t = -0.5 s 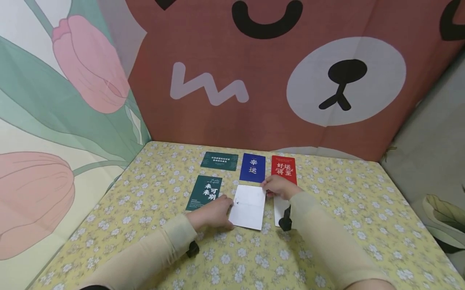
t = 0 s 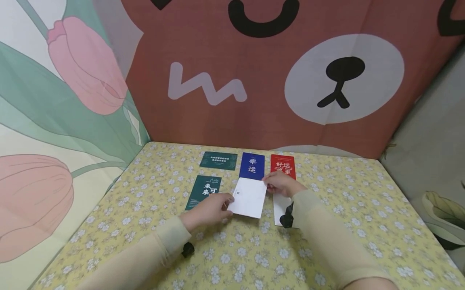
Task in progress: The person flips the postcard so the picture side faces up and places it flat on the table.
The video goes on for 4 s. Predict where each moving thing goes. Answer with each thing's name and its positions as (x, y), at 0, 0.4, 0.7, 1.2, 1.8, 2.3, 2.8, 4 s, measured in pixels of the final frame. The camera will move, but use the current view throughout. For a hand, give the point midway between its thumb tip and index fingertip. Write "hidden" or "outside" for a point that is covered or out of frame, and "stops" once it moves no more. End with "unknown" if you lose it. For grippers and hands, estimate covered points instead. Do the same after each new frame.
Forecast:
orange postcard with white back: (248, 197) (246, 183) (243, 174) (243, 179) (242, 192) (245, 196) (244, 199) (244, 200)
left hand: (236, 208) (233, 187) (227, 179) (225, 185) (225, 179) (228, 187) (230, 190) (233, 189)
right hand: (265, 183) (264, 178) (264, 172) (264, 174) (264, 183) (266, 190) stops

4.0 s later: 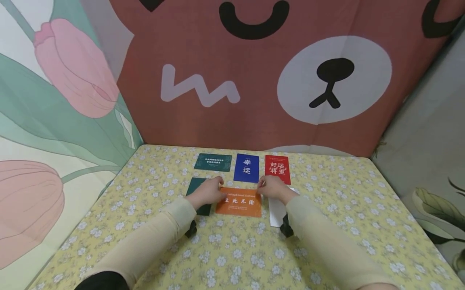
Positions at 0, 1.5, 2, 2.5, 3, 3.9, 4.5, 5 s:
green postcard with three text lines and white back: (280, 208) (280, 208) (284, 206) (287, 203) (280, 183) (266, 169) (265, 178) (265, 181)
left hand: (228, 191) (276, 225) (275, 222) (277, 218) (261, 182) (247, 178) stops
right hand: (260, 190) (295, 193) (292, 194) (299, 190) (297, 182) (289, 177) stops

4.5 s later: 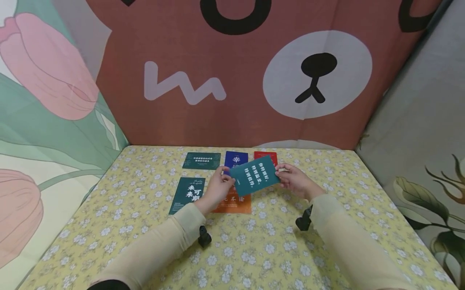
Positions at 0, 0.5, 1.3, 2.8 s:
green postcard with three text lines and white back: (254, 175) (254, 178) (271, 188) (277, 202)
left hand: (235, 174) (236, 176) (259, 196) (267, 215)
right hand: (278, 172) (279, 175) (288, 172) (289, 185)

